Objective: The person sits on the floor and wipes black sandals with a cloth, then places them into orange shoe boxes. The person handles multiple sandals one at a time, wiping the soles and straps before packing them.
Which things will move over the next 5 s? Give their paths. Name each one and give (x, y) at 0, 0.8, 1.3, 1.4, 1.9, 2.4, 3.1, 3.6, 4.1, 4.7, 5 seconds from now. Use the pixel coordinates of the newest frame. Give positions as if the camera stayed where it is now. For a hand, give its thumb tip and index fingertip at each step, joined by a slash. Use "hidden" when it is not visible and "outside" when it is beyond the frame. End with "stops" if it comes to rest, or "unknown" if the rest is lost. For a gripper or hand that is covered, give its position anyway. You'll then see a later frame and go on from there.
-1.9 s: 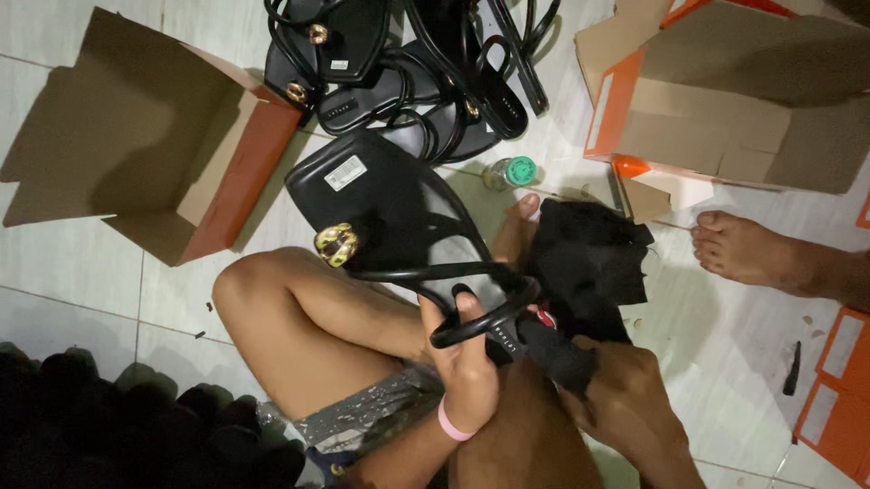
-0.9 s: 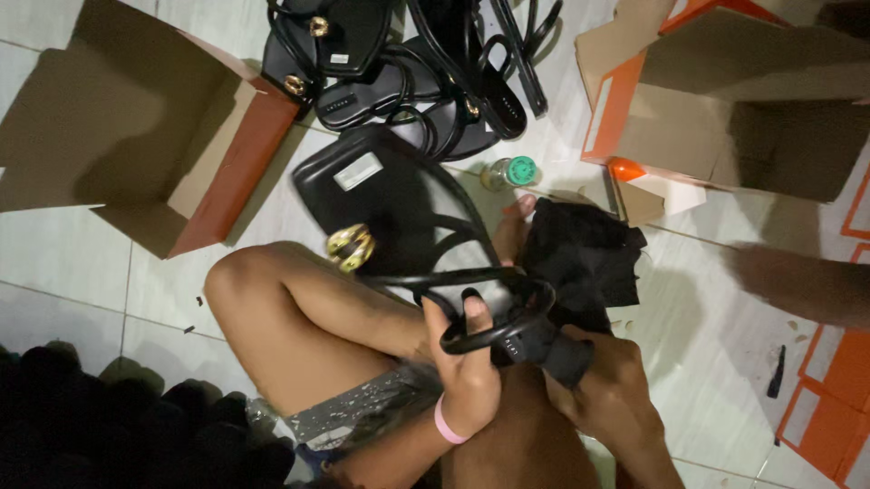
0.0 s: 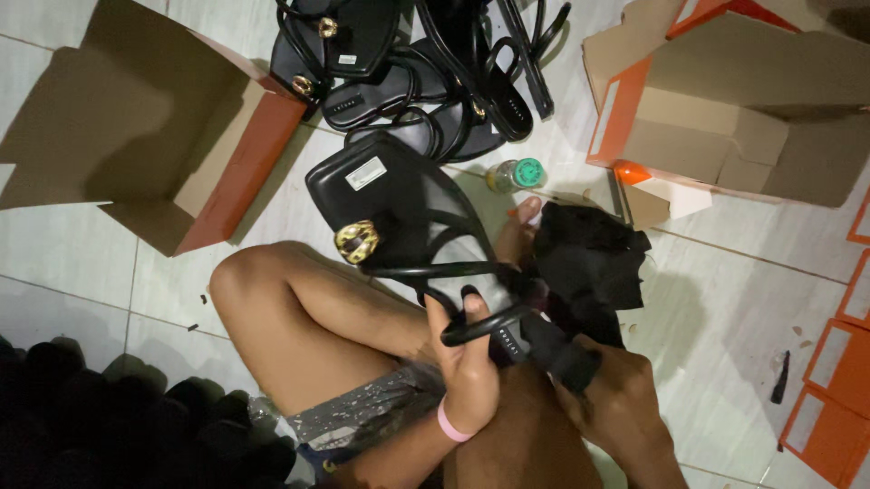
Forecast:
black sandal with gold ornament: (416, 242) (431, 241) (444, 243) (444, 241) (449, 244) (443, 242) (407, 239) (428, 242) (442, 238) (453, 243) (437, 245)
black cloth with red print: (585, 285) (579, 284) (578, 283) (579, 277) (569, 252) (580, 249) (571, 249) (583, 247) (577, 258) (578, 278) (580, 277)
small bottle with green cap: (517, 174) (517, 174) (517, 174) (517, 174) (512, 173) (524, 175) (668, 206) (513, 175) (500, 164) stops
left hand: (476, 297)/(465, 268) (480, 295)/(470, 258) (470, 289)/(484, 270) (466, 292)/(477, 270) (472, 297)/(487, 269) (469, 299)/(476, 263) (433, 295)/(448, 272) (454, 291)/(468, 258) (467, 292)/(474, 261) (481, 293)/(489, 273) (464, 295)/(459, 257)
right hand: (553, 369)/(563, 355) (555, 375)/(569, 369) (575, 372)/(588, 351) (582, 318)/(592, 312) (520, 187)/(538, 173) (524, 181)/(539, 172) (717, 207)/(687, 189) (533, 187)/(543, 175) (569, 286)/(566, 285) (525, 366)/(556, 346) (527, 366)/(556, 346)

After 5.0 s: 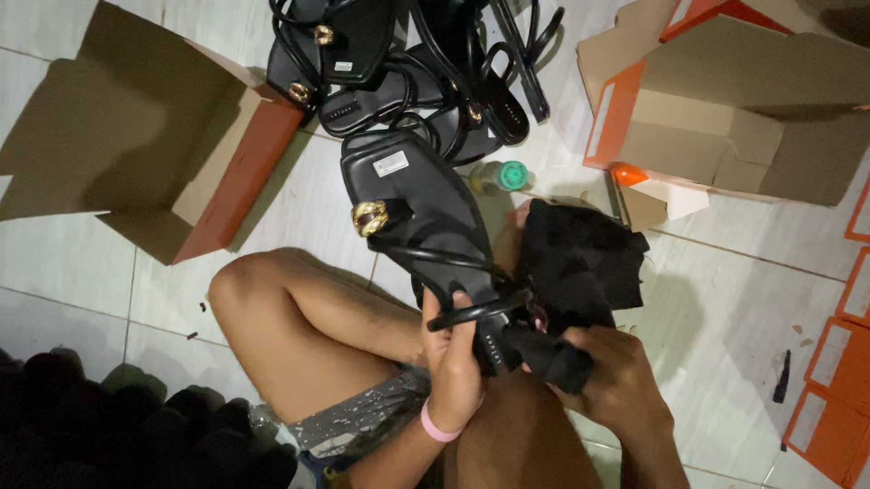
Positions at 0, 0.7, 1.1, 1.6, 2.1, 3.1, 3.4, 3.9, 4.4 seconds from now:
black sandal with gold ornament: (435, 249) (426, 248) (421, 247) (425, 250) (441, 243) (446, 245) (450, 246) (502, 244) (511, 244)
left hand: (463, 298)/(458, 260) (458, 299)/(454, 264) (456, 293)/(455, 263) (461, 299)/(451, 260) (472, 301)/(464, 264) (480, 298)/(471, 261) (480, 305)/(456, 264) (493, 281)/(509, 268) (497, 274)/(515, 271)
right hand: (527, 367)/(555, 348) (545, 375)/(554, 354) (543, 372)/(559, 343) (539, 373)/(561, 346) (551, 378)/(568, 350) (549, 373)/(564, 347) (543, 362)/(561, 341) (579, 382)/(581, 352) (590, 398)/(599, 377)

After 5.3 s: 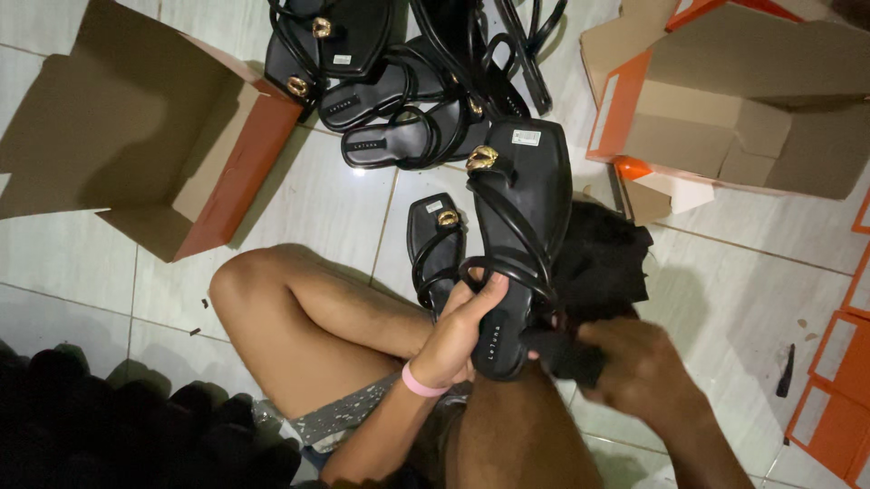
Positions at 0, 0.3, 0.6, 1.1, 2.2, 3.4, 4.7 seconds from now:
black sandal with gold ornament: (517, 244) (517, 244) (519, 245) (523, 243) (523, 241) (516, 239) (490, 240)
black cloth with red print: (598, 281) (598, 281) (599, 281) (603, 278) (603, 280) (606, 277) (617, 269)
left hand: (497, 277)/(514, 281) (498, 276)/(518, 279) (502, 272)/(516, 274) (505, 274)/(520, 278) (510, 280)/(525, 271) (500, 275)/(518, 267) (526, 338)/(504, 263)
right hand: (582, 385)/(591, 363) (586, 396)/(595, 370) (589, 396)/(598, 373) (589, 379)/(585, 357) (591, 374)/(585, 346) (586, 371)/(588, 363) (589, 320)/(602, 316)

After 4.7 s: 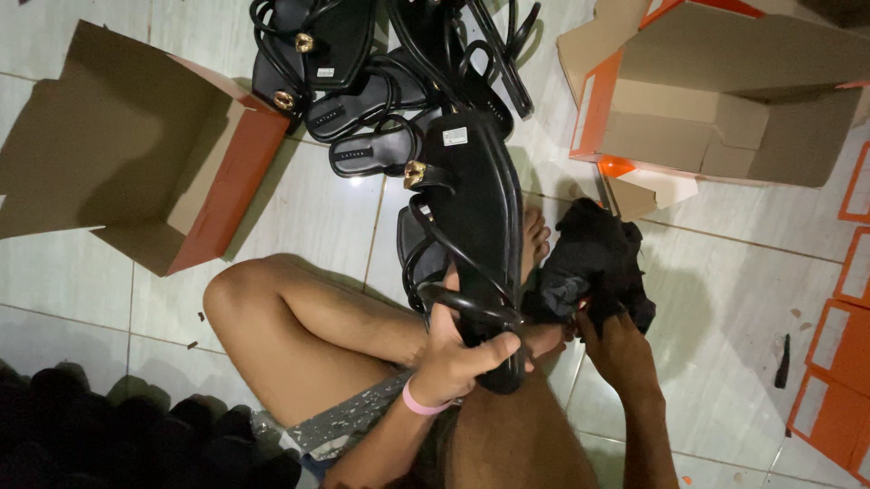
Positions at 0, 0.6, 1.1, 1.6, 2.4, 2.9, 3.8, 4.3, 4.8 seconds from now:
black sandal with gold ornament: (473, 244) (477, 238) (419, 207) (398, 216) (451, 208) (456, 211) (486, 216) stops
black cloth with red print: (593, 269) (629, 321) (623, 327) (742, 363) stops
left hand: (513, 341)/(489, 267) (512, 323)/(487, 262) (476, 301)/(438, 242) (460, 294)/(421, 250) (440, 292)/(411, 262) outside (138, 462)/(117, 440) outside outside
right hand: (581, 319)/(594, 314) (672, 399)/(690, 382) (651, 391)/(659, 384) (685, 402)/(709, 391) (529, 254)/(523, 239) (503, 256)/(485, 236) (494, 249)/(489, 235) (501, 244)/(495, 232) (513, 242)/(502, 229)

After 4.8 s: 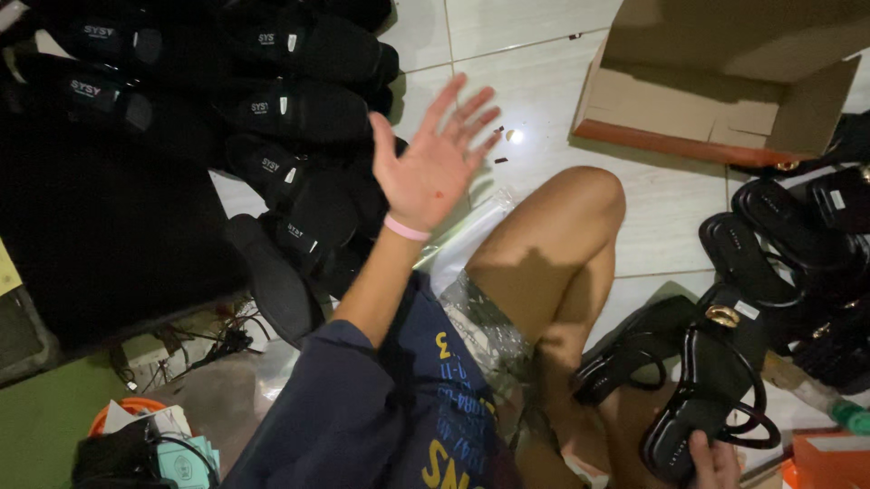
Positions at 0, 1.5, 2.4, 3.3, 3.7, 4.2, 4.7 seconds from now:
black sandal with gold ornament: (710, 383) outside outside stops
black sandal with gold ornament: (633, 348) (665, 375) (626, 412) outside outside outside outside
left hand: (367, 115)/(459, 79) (642, 413)/(661, 367) (621, 402)/(658, 382) outside/(754, 472) outside/(784, 487) outside (742, 457)/(739, 447)
right hand: (701, 427)/(699, 407) outside outside outside outside outside outside

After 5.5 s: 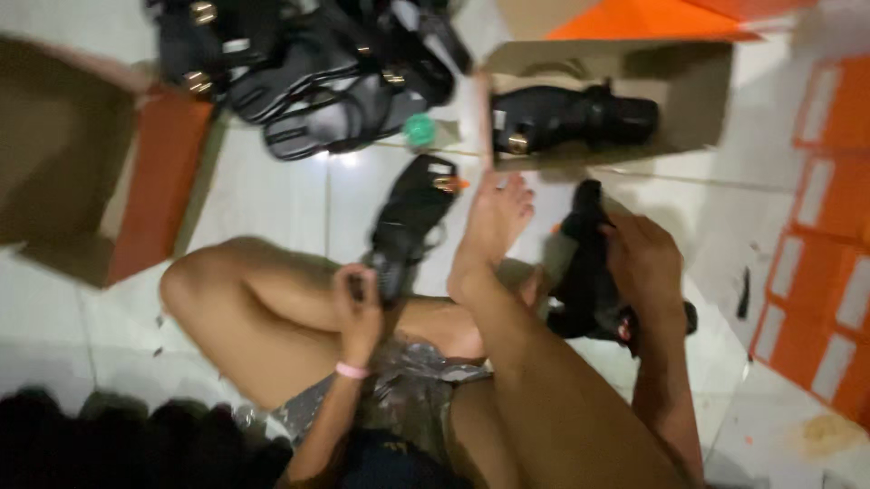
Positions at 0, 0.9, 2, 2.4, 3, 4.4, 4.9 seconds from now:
black sandal with gold ornament: (408, 228) (389, 227) stops
black cloth with red print: (593, 278) (490, 316) (494, 277) (495, 304) (499, 290) (478, 287) (447, 249)
left hand: (372, 272)/(362, 267) (485, 285)/(502, 258) (505, 276)/(505, 267) (500, 264)/(525, 244) (508, 282)/(518, 261) (453, 234)/(429, 201) (346, 279)/(361, 256)
right hand: (611, 229)/(615, 222) (574, 287)/(554, 252) (563, 218)/(555, 197) (563, 246)/(544, 219) (565, 240)/(542, 204) (537, 233)/(528, 185) (428, 178)/(445, 144)

